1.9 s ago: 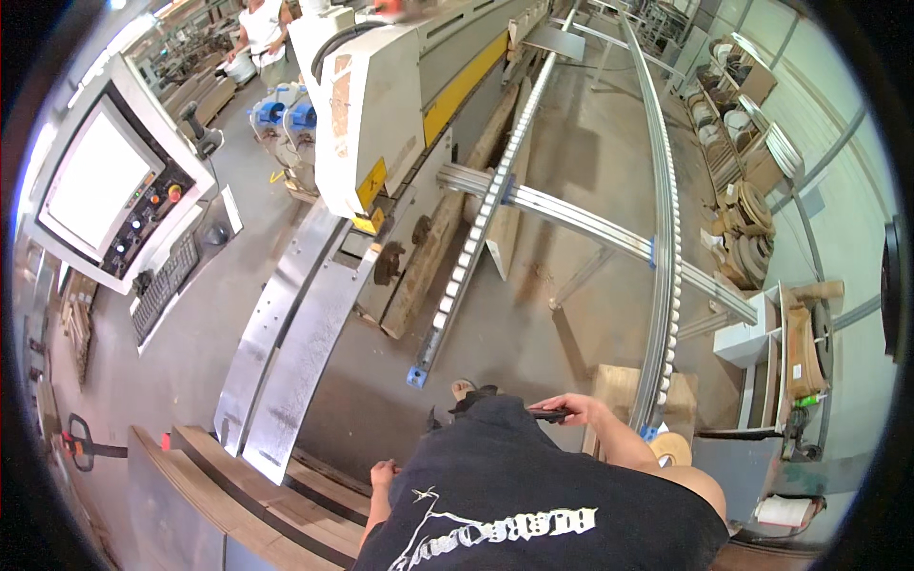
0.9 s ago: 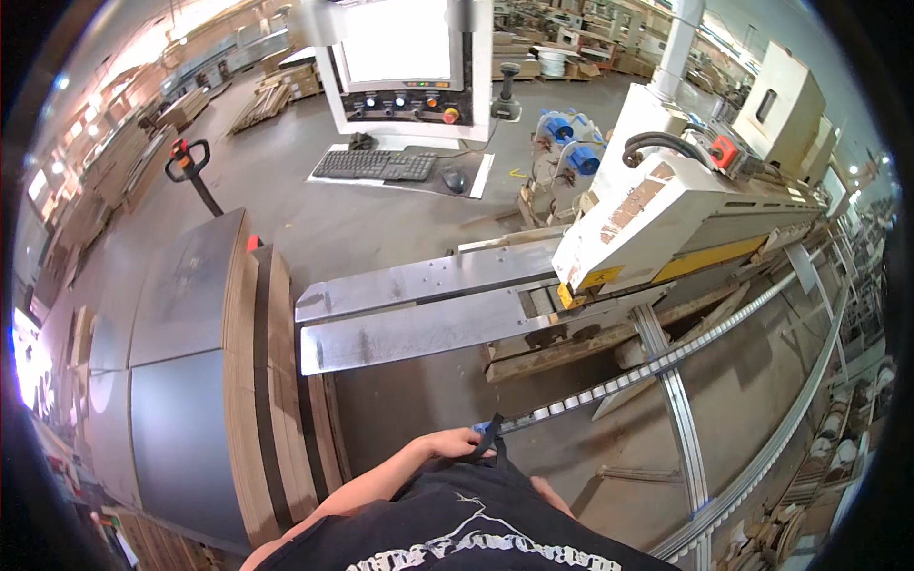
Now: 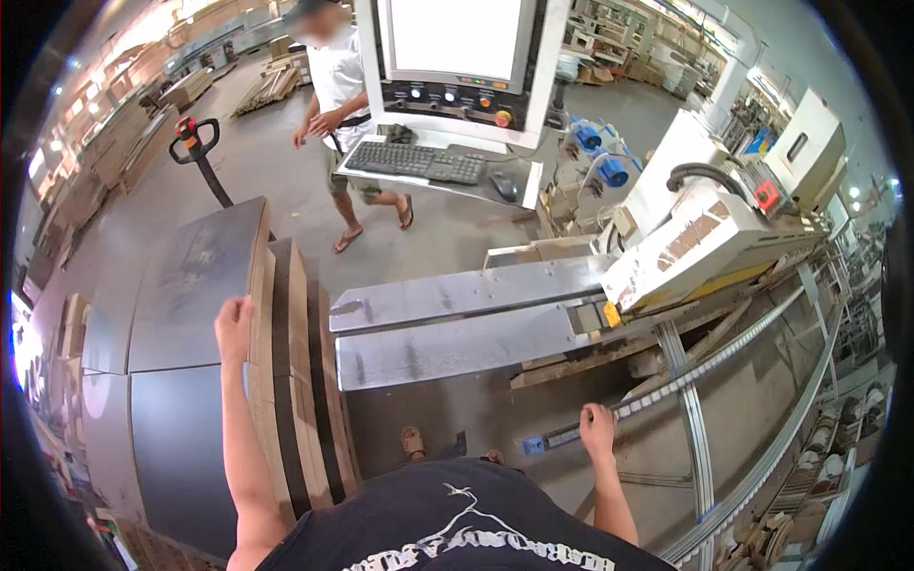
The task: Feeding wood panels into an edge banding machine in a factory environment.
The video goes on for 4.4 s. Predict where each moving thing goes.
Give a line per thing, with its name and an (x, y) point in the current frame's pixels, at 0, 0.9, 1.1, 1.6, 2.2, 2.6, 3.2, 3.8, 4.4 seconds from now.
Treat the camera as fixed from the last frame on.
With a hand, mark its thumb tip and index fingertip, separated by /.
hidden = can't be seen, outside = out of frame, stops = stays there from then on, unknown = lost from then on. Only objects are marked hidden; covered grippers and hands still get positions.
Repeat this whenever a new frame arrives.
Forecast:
dusty dark grey wood panel: (194, 290) (194, 290) (194, 290) (194, 290) (194, 290) (203, 297) (199, 307) (207, 302) (249, 317)
left hand: (248, 302)/(248, 306) (209, 285)/(205, 289) (207, 283)/(204, 287) (217, 282)/(216, 288) (204, 349)/(197, 348) (198, 350)/(194, 351) (192, 355)/(189, 354) (170, 374)/(168, 380) (172, 377)/(179, 369)
right hand: (586, 410)/(586, 408) (568, 411)/(569, 413) (570, 413)/(571, 416) (585, 409)/(586, 412) (587, 406)/(590, 407) (438, 329)/(439, 318) (250, 314)/(264, 316) (256, 322)/(263, 318) (283, 371)/(281, 359)

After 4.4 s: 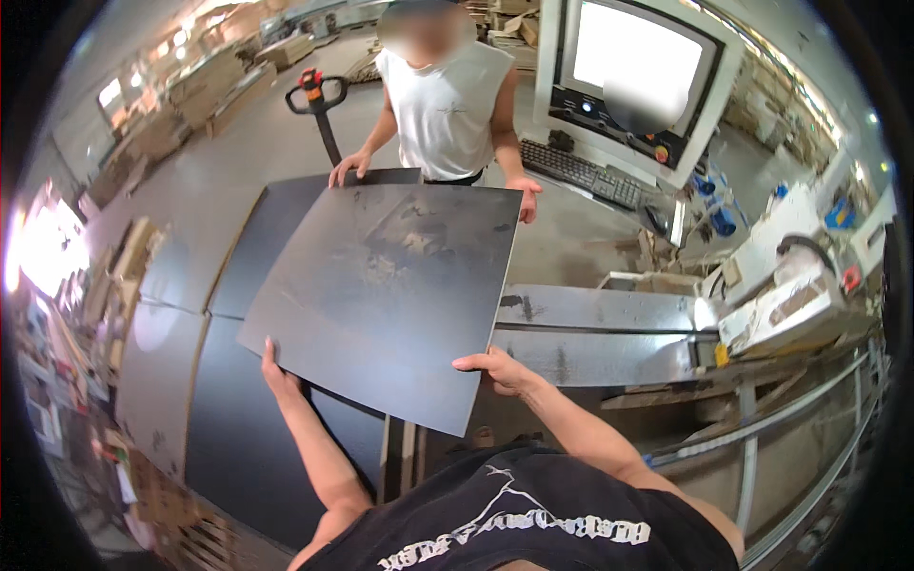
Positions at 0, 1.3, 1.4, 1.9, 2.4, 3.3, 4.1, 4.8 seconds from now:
dusty dark grey wood panel: (393, 293) (607, 451) (611, 451) (604, 456) (611, 451) hidden hidden hidden
left hand: (269, 337)/(277, 329) (534, 454)/(537, 430) (547, 444)/(550, 422) (733, 531)/(774, 464) (630, 433)/(641, 410) (501, 372)/(503, 360) (352, 313)/(334, 289) (419, 437)/(429, 434)
right hand: (458, 363)/(444, 347) outside/(616, 556) outside/(607, 554) (620, 555)/(607, 539) (621, 557)/(607, 546) unknown

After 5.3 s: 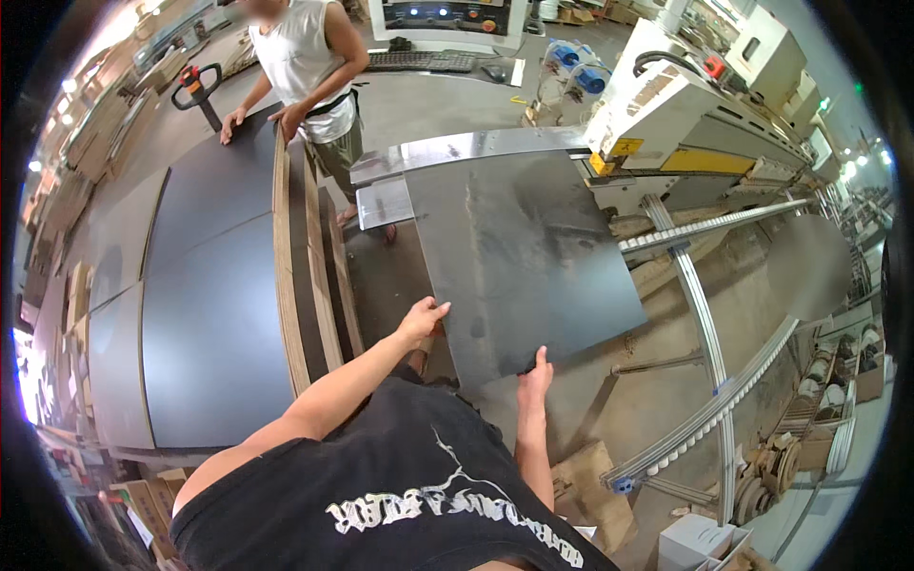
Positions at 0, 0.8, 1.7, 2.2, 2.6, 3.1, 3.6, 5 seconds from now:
dusty dark grey wood panel: (521, 260) (526, 286) (308, 365) (225, 390) (192, 400) stops
left hand: (450, 303)/(445, 314) (472, 341)/(472, 330) (282, 463)/(298, 454) (225, 550)/(230, 542) (201, 547)/(205, 539) (184, 564)/(187, 560) (159, 543)/(168, 543) (147, 539)/(150, 538)
right hand: (544, 346)/(535, 343) (574, 376)/(568, 364) (455, 432)/(443, 416) (267, 469)/(263, 469) (202, 510)/(216, 514) (168, 521)/(172, 519) (166, 525)/(169, 521) (159, 537)/(163, 531)

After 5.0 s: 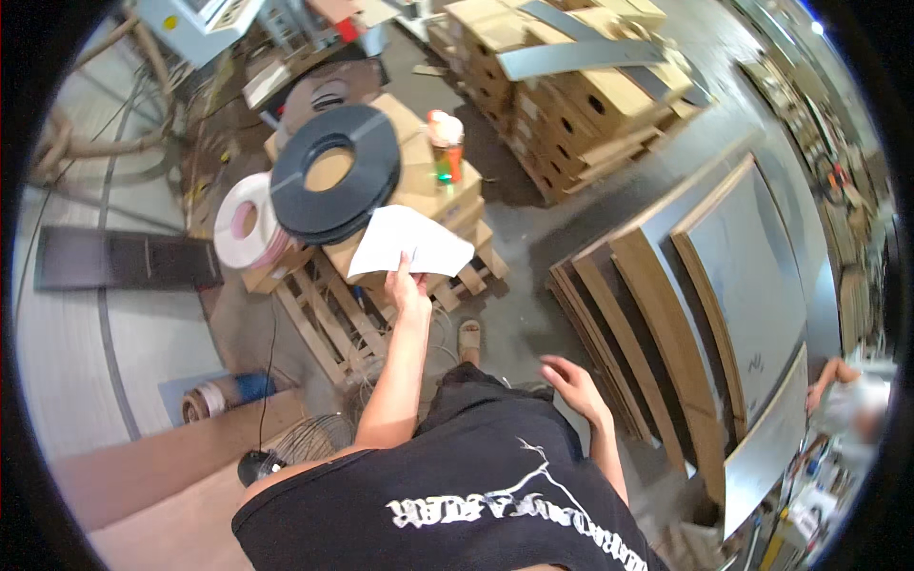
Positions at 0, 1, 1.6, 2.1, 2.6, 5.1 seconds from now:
white printed paper form: (410, 243) (739, 458) (777, 437) (788, 404) (816, 473) (816, 473)
left hand: (406, 251)/(406, 251) (741, 439)/(744, 435) (752, 464)/(763, 452) (770, 440)/(779, 424) (784, 549)/(791, 535) (751, 385)/(751, 368)
right hand: (549, 371)/(546, 360) (738, 468)/(766, 449) (760, 460)/(764, 462) (753, 487)/(759, 484) stops

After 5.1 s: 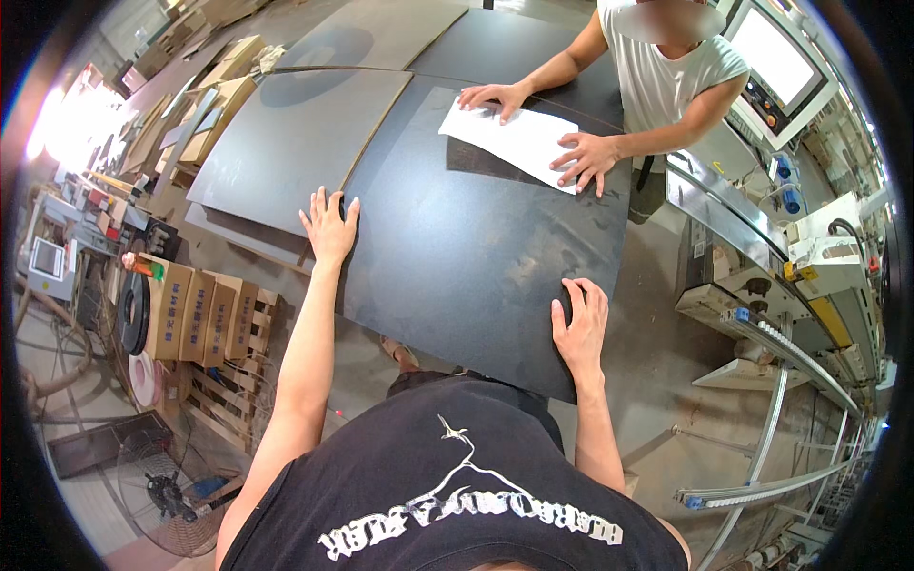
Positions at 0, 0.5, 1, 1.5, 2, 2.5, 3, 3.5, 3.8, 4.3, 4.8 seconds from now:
white printed paper form: (511, 140) (511, 140) (511, 140) (511, 140) (452, 214) (556, 172) (524, 177) (484, 248) (433, 292) (204, 341) (193, 358)

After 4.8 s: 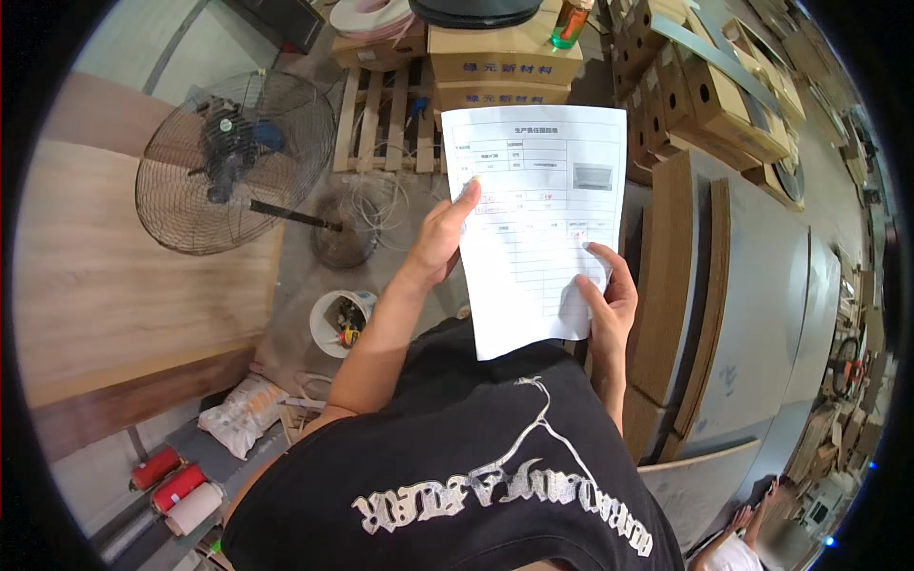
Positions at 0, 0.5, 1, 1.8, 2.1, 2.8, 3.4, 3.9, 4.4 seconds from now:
white printed paper form: (533, 226) (524, 218) (528, 218) (529, 241) (535, 243) stops
left hand: (475, 182)/(505, 194) (485, 192)/(502, 192) (485, 189)/(500, 192) (508, 202)/(512, 203) (499, 165)/(495, 141) (496, 174)/(505, 124) stops
right hand: (579, 279)/(592, 248) (569, 270)/(575, 237) (561, 275)/(566, 242) (555, 276)/(559, 252) stops

